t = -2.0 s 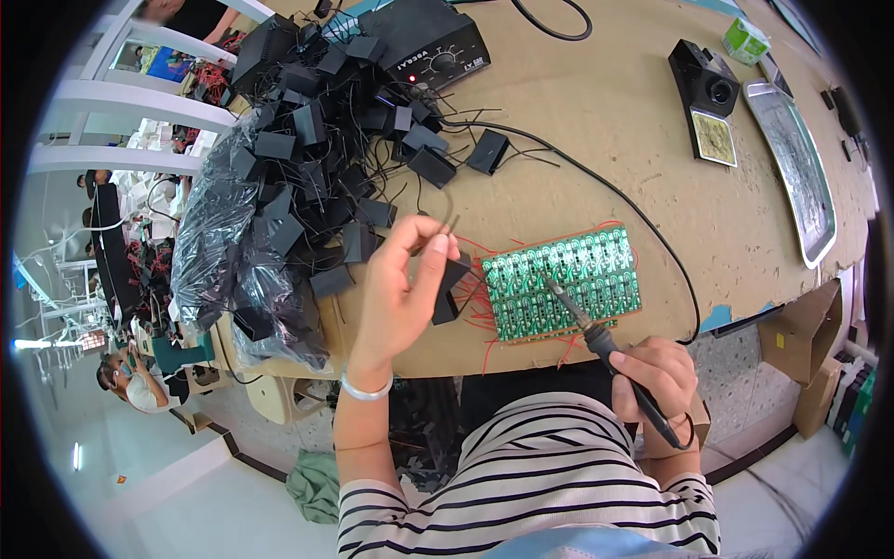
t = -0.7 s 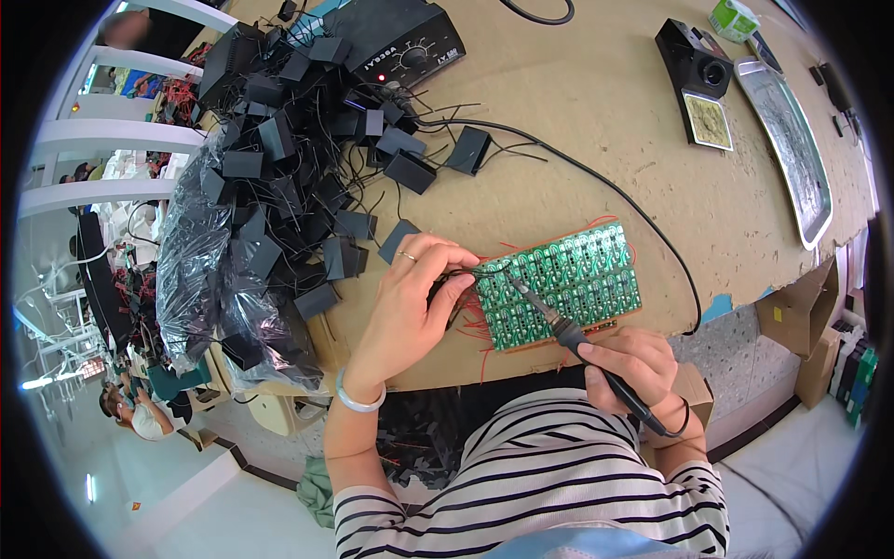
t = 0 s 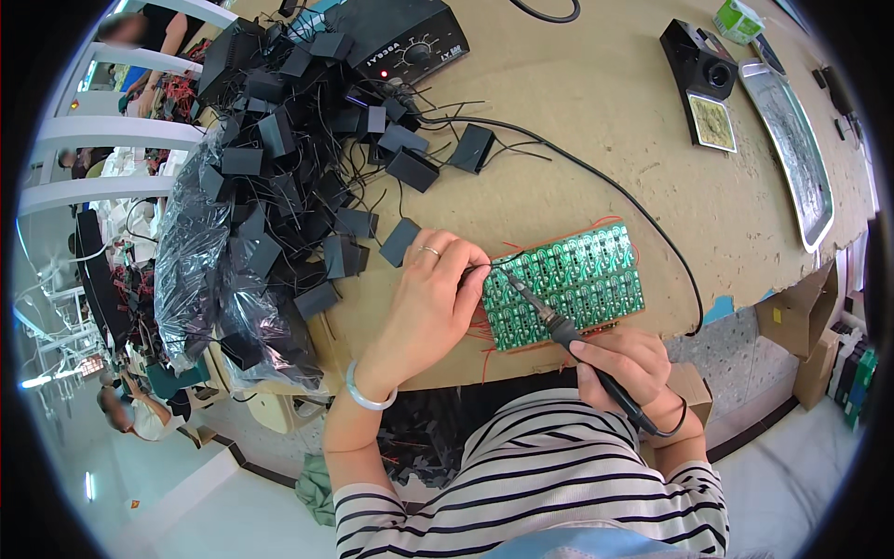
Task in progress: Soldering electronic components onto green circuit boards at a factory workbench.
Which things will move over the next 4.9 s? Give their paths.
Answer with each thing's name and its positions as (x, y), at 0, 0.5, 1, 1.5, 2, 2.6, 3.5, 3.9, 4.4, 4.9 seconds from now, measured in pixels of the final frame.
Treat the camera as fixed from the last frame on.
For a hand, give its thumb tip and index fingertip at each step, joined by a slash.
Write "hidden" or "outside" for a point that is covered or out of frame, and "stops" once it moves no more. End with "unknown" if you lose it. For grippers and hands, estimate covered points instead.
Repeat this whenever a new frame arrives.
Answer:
soldering iron: (564, 333) (563, 332) (598, 340) (609, 350) (577, 355) (561, 360) (581, 369) (595, 364) (610, 360) (608, 367)
black box capacitor with leads: (316, 299) (316, 299) (316, 299) (316, 299) (316, 299) (316, 299) (316, 299) (316, 299) (316, 300) (360, 327)
left hand: (480, 271)/(478, 264) (481, 272)/(479, 264) (480, 272)/(479, 264) (501, 265)/(503, 254) (483, 305)/(484, 298) (486, 301)/(484, 296) (486, 309)/(487, 308) (479, 306)/(484, 292) (326, 348)/(331, 319) (358, 306)/(360, 291)
right hand: (583, 358)/(574, 343) (581, 360)/(570, 345) (610, 370)/(607, 357) (623, 380)/(621, 369) (596, 383)/(590, 371) (582, 384)/(570, 379) (599, 391)/(589, 385) (610, 389)/(604, 384) (625, 388)/(621, 380) (619, 395)/(618, 388)

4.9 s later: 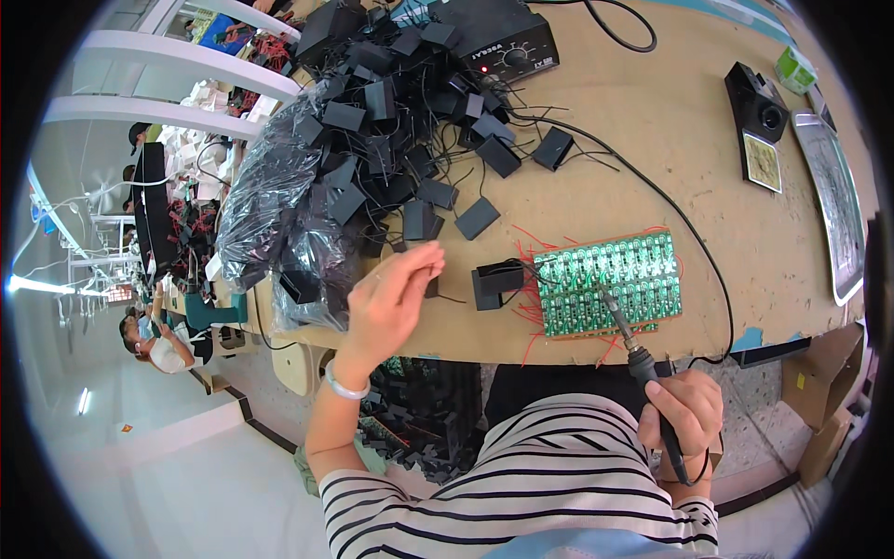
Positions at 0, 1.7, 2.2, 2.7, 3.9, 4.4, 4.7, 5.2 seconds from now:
soldering iron: (643, 366) (619, 328) (617, 326) (605, 332) (664, 355) (641, 355) (631, 352) (615, 354)
black box capacitor with leads: (426, 284) hidden hidden hidden (517, 227) stops
left hand: (427, 266)/(433, 251) (555, 265)/(562, 259) (558, 266)/(561, 261) (560, 265)/(562, 259) (481, 259)/(492, 231) (533, 278)/(562, 265) (552, 287)/(560, 280) (556, 285)/(557, 278)
right hand: (647, 398)/(649, 385) (629, 358)/(628, 336) (627, 356)/(625, 336) (612, 375)/(606, 356) (669, 382)/(671, 374) (651, 382)/(648, 371) (643, 380)/(641, 364) (627, 381)/(622, 369)

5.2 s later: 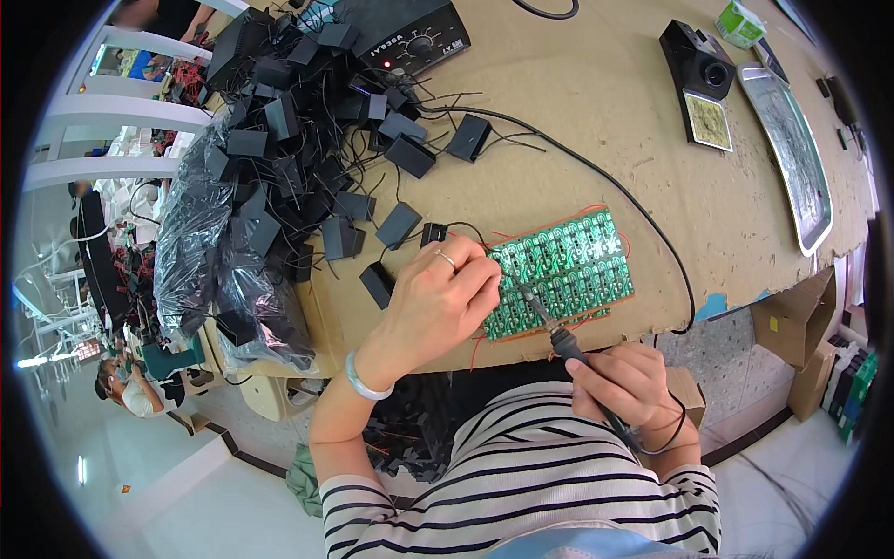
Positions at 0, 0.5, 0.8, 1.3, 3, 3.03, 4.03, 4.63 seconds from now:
soldering iron: (566, 345) (600, 345) (601, 347) (617, 341) (574, 315) (574, 315) (603, 325) (604, 331)
left hand: (490, 283)/(489, 277) (492, 284)/(487, 279) (493, 281)/(488, 276) (492, 281)/(492, 268) (477, 255)/(489, 241) (478, 255)/(488, 240) (479, 260)/(486, 243) (476, 244)/(486, 219)
right hand: (584, 370)/(574, 361) (611, 372)/(606, 366) (613, 372)/(609, 368) (631, 374)/(629, 360) (593, 344)/(584, 324) (593, 344)/(584, 324) (615, 353)/(613, 340) (618, 359)/(616, 346)

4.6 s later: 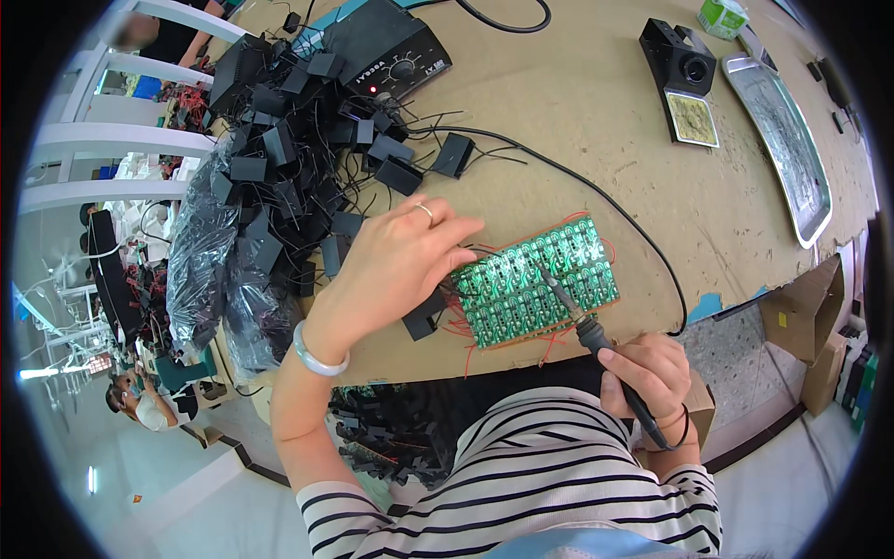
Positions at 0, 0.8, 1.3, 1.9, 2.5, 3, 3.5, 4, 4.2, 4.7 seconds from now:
soldering iron: (592, 335) (570, 348) (580, 343) (594, 346) (607, 345) (577, 353) (559, 349) (586, 346) (577, 332) (581, 342)
black box capacitor with leads: hidden hidden hidden (399, 245) (410, 221) stops
left hand: (464, 256)/(473, 231) (471, 296)/(482, 284) (427, 325)/(432, 315) (406, 256)/(404, 219) (444, 273)/(460, 248) (483, 295)/(491, 288) (482, 294)/(482, 295) (489, 291)/(490, 294) (478, 297)/(475, 297) (482, 302)/(478, 298)
right hand: (608, 363)/(602, 351) (590, 374)/(579, 365) (598, 374)/(590, 361) (611, 372)/(603, 363) (620, 371)/(618, 360) (599, 378)/(590, 369) (582, 373)/(569, 362) (606, 373)/(596, 359) (599, 353)/(588, 347) (601, 359)/(592, 355)

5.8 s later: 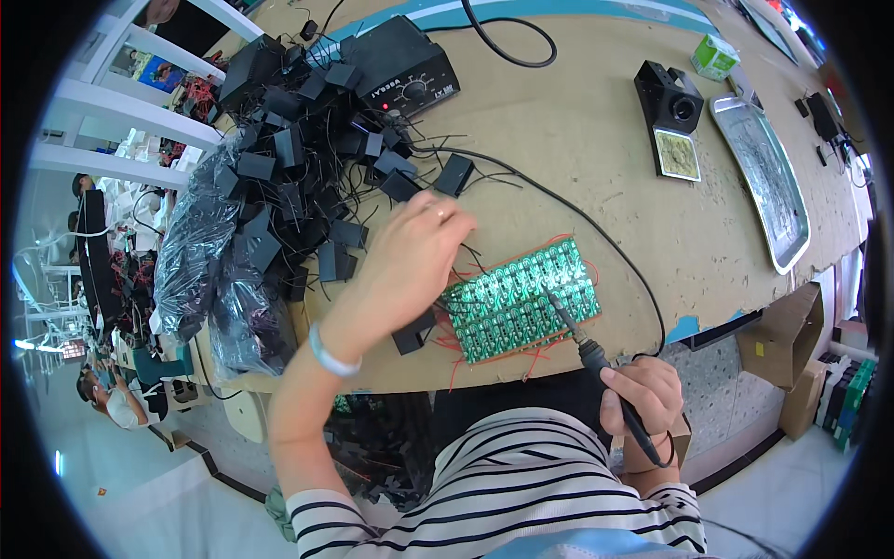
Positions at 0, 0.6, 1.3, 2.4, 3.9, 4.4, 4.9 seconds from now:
soldering iron: (592, 356) (609, 356) (560, 355) (591, 352) (648, 309) (579, 345) (558, 326)
black box capacitor with leads: (366, 310) (366, 310) (366, 310) (366, 310) (349, 291) hidden hidden
left hand: (458, 240)/(466, 228) (462, 233)/(457, 228) (467, 304)/(476, 296) (469, 306)/(478, 293) (319, 262)/(319, 259) (474, 272)/(481, 263) (480, 274)/(482, 270)
right hand: (609, 384)/(606, 371) (622, 385)/(621, 372) (581, 380)/(576, 369) (601, 378)/(599, 368) (604, 351)/(620, 352) (584, 373)/(588, 353) (576, 348)/(575, 329)

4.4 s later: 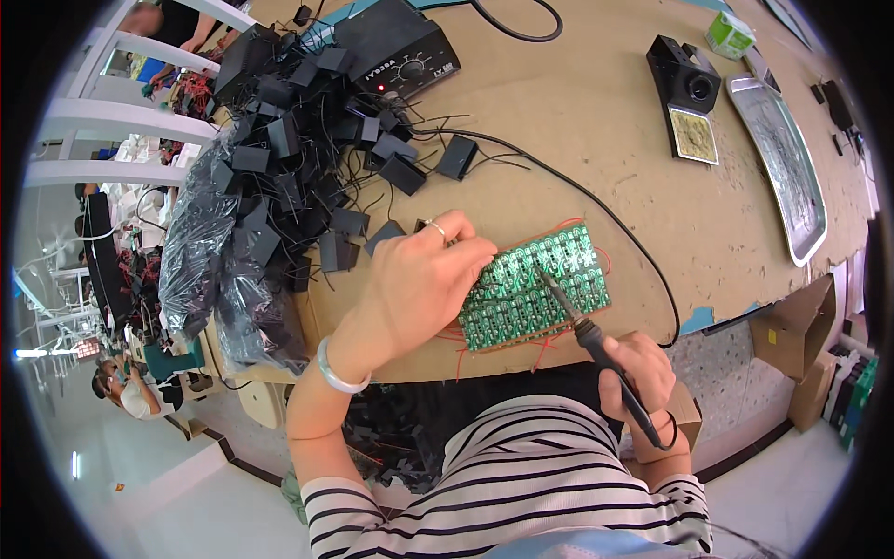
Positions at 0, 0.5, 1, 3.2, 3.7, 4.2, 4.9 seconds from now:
soldering iron: (590, 337) (568, 316) (565, 321) (568, 341) (591, 344) (597, 346) (611, 340)
left hand: (480, 260)/(487, 251) (487, 261)/(489, 257) (486, 263)/(487, 256) (490, 292)/(500, 277) (488, 292)/(499, 278) (486, 293)/(501, 278) (393, 240)/(386, 213)
right hand: (594, 365)/(599, 346) (586, 339)/(585, 320) (585, 344)/(580, 326) (585, 366)/(577, 350) (603, 369)/(600, 354) (609, 372)/(606, 356) (627, 366)/(626, 348)

